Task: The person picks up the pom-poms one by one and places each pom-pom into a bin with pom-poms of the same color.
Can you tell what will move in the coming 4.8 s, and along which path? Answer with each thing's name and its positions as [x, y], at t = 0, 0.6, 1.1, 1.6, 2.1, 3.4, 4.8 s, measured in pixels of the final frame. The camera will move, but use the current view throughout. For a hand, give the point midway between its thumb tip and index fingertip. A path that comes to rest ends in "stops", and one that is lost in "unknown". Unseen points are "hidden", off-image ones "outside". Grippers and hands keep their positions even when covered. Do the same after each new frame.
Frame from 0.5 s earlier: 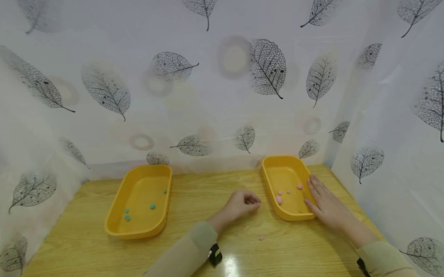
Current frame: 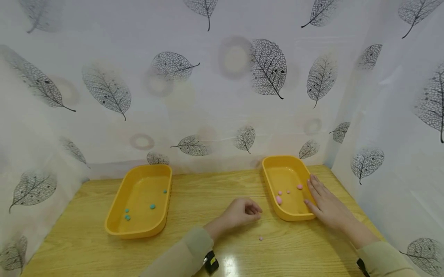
small pink pom-pom: [261, 239] [261, 239] [261, 239] [261, 238] [261, 238] hidden [268, 221]
left hand: [261, 216] [262, 228] [263, 239] [262, 240] [262, 241] [263, 239] [270, 222]

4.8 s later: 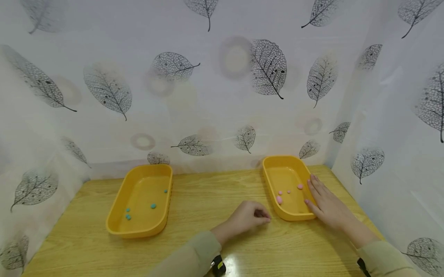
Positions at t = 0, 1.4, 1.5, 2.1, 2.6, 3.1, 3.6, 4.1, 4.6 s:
small pink pom-pom: [268, 220] [278, 186] [279, 184] [278, 176] [278, 173] [287, 198] stops
left hand: [271, 222] [280, 187] [280, 185] [278, 177] stops

